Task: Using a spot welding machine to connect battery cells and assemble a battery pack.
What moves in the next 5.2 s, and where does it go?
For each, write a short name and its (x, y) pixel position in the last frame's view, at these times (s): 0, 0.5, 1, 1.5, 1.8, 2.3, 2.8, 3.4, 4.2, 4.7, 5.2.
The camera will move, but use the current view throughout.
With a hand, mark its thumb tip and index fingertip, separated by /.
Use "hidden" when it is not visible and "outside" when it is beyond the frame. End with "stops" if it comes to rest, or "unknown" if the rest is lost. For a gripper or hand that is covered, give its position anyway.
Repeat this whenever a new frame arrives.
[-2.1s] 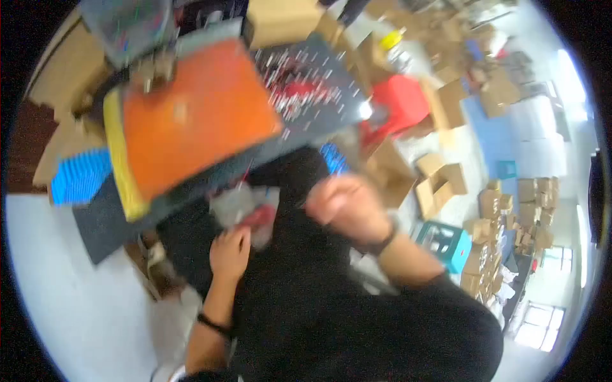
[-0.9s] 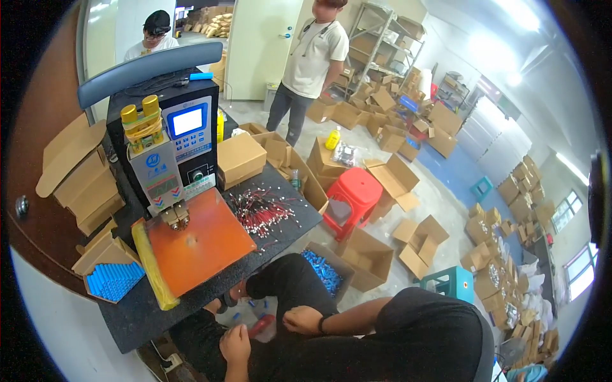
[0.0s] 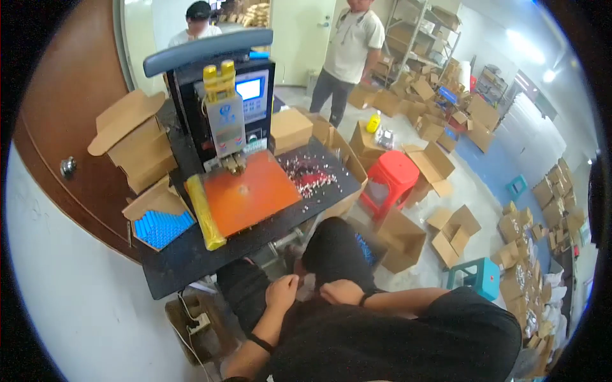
red and black wire with white connector: hidden (337, 291) hidden hidden hidden hidden (405, 282) (404, 289) (403, 300) (403, 302) (406, 305)
small bunch of blue wired battery cells: hidden hidden hidden hidden hidden (297, 267) (297, 267) (287, 272) (335, 233) hidden hidden
left hand: (296, 278)/(294, 278) (311, 271)/(310, 272) (313, 270)/(315, 268) (314, 269)/(316, 269) (312, 270)/(311, 270) (313, 281)/(311, 282) (319, 271)/(314, 273) (292, 279)/(279, 267) (330, 234)/(330, 231) (310, 241)/(308, 241) (305, 275)/(308, 277)
right hand: (324, 296)/(325, 292) (344, 295)/(348, 293) (347, 297)/(352, 295) (350, 299)/(354, 297) (357, 290)/(360, 288) (407, 279)/(408, 281) (412, 290)/(410, 290) (409, 299)/(409, 301) (409, 300)/(411, 301) (410, 302)/(412, 301) (414, 303)/(415, 302)

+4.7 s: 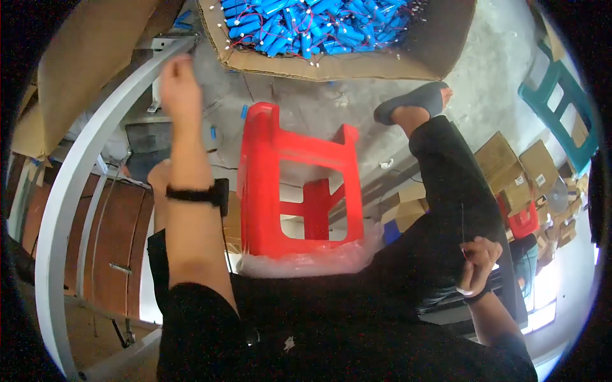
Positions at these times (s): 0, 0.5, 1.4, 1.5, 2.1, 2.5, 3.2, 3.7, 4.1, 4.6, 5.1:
red and black wire with white connector: (463, 229) (467, 231) (461, 239) (465, 240) (460, 242) (454, 241) hidden hidden hidden hidden (485, 159)
blue battery cell: (245, 112) (245, 112) (245, 112) (245, 112) (270, 100) (284, 114) (226, 281) (210, 358) (167, 340) hidden hidden
left hand: (194, 60)/(193, 56) (257, 73)/(266, 67) (296, 90)/(290, 95) (315, 102)/(307, 101) (272, 84)/(282, 83) (303, 100)/(310, 92) (359, 298)/(374, 236) (217, 359)/(203, 355) (177, 348)/(171, 342) (227, 327)/(224, 322) (329, 134)/(326, 119)
right hand: (468, 260)/(472, 257) (473, 263)/(476, 260) (466, 267)/(469, 267) (468, 270)/(472, 268) (469, 271)/(469, 265) (461, 272)/(464, 269) (466, 245)/(468, 239) (466, 216)/(467, 206) (469, 184)/(472, 176) (465, 212)/(468, 204) (501, 209)/(493, 203)

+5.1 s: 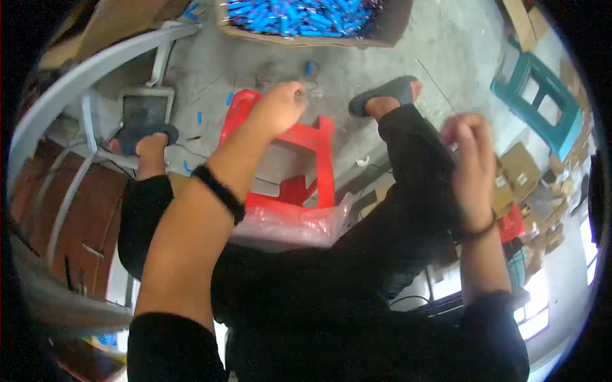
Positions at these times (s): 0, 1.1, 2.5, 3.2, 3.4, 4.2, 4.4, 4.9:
red and black wire with white connector: (435, 84) hidden (415, 30) (385, 26) (376, 25) (474, 29) (470, 32) (418, 47)
blue battery cell: (200, 117) hidden hidden (196, 119) (215, 116) (217, 108) (218, 105) (221, 94)
left hand: (302, 102)/(300, 91) (279, 83)/(282, 75) (202, 98)/(204, 109) (204, 123)/(198, 122) (208, 112)/(209, 115) (271, 178)/(260, 168) (272, 204)/(265, 198) (240, 83)/(230, 81)
right hand: (465, 127)/(456, 128) (504, 122)/(494, 116) (446, 70)/(436, 67) (392, 45)/(380, 45) (386, 42)/(374, 43) (485, 67)/(477, 60) (476, 57)/(469, 53) (436, 76)/(429, 75)

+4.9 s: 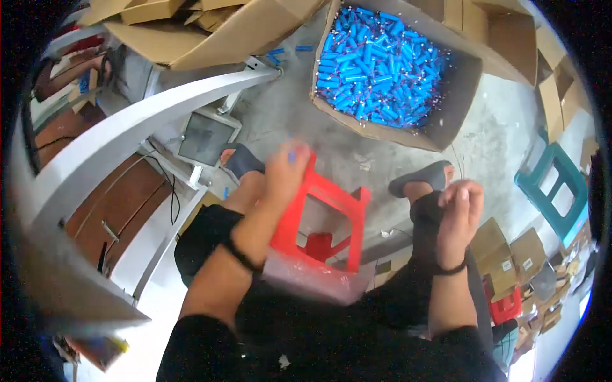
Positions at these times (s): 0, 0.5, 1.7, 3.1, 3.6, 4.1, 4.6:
red and black wire with white connector: (457, 162) hidden (442, 198) (443, 196) (450, 200) (466, 223) (465, 226)
blue battery cell: (292, 156) hidden hidden (330, 21) outside outside hidden
tangled bunch of blue wired battery cells: (274, 55) (274, 55) (269, 47) (364, 32) (362, 39) (411, 24) hidden
left hand: (309, 150)/(299, 143) (300, 67)/(298, 62) (283, 45)/(277, 43) (362, 27)/(354, 23) (391, 10)/outside outside (400, 116)/(394, 106)
right hand: (464, 189)/(459, 186) (466, 211)/(462, 211) (451, 231)/(450, 230) (458, 237)/(457, 234) (466, 251)/(462, 246) (479, 270)/(473, 262) (478, 274)/(477, 267)

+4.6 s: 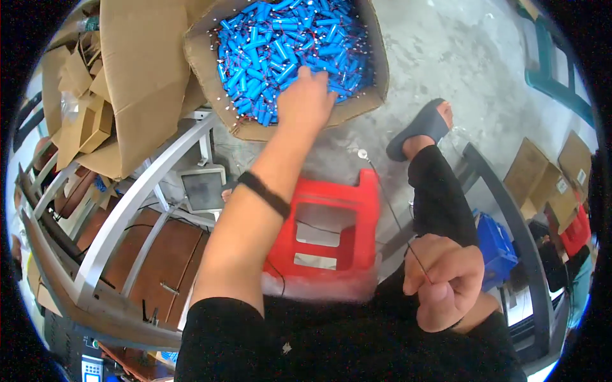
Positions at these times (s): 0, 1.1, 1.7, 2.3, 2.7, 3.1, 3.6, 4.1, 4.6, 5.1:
red and black wire with white connector: (395, 218) (388, 229) (414, 209) (441, 220) (446, 229) (446, 239) (450, 245) (449, 244) (435, 245) (437, 242)
blue wired battery cell: hidden (297, 65) (187, 164) hidden hidden hidden hidden hidden hidden hidden
left hand: (332, 91)/(321, 85) (286, 78)/(292, 74) (190, 186)/(212, 150) (309, 51)/(296, 44) (302, 55)/(289, 56) (314, 60)/(300, 57) (271, 50)/(266, 51) (315, 73)/(317, 64) (298, 73)/(291, 67) (192, 47)/(208, 50)
right hand: (430, 292)/(433, 278) (440, 309)/(441, 293) (443, 284)/(445, 268) (465, 300)/(464, 281) (468, 308)/(465, 292) (448, 312)/(465, 289) (450, 311)/(473, 285) (455, 307)/(472, 280) (454, 314)/(472, 286) (459, 310)/(471, 288)

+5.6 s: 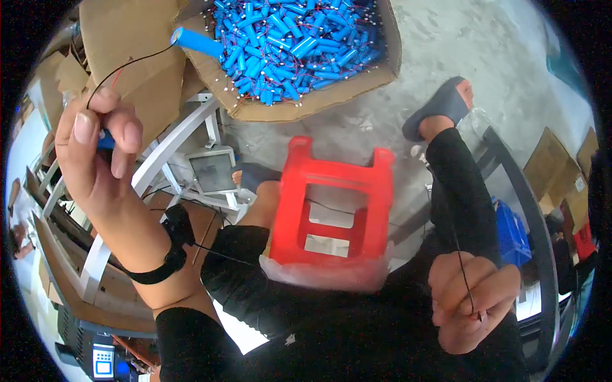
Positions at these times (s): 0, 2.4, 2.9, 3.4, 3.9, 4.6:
red and black wire with white connector: (457, 244) hidden hidden (414, 174) (422, 188) (375, 151)
blue battery cell: (105, 139) hidden hidden (206, 156) (202, 189) (236, 247)
blue wired battery cell: hidden (255, 56) (233, 81) (191, 142) hidden hidden
left hand: (79, 131)/(113, 87) (258, 70)/(251, 64) (251, 62)/(249, 57) (197, 145)/(201, 141) (217, 182)/(205, 160) (241, 254)/(236, 232)
right hand: (467, 335)/(478, 303) (451, 223)/(456, 218) (443, 218)/(453, 215) (439, 227)/(444, 218) (433, 233)/(432, 220) (414, 222)/(404, 209)

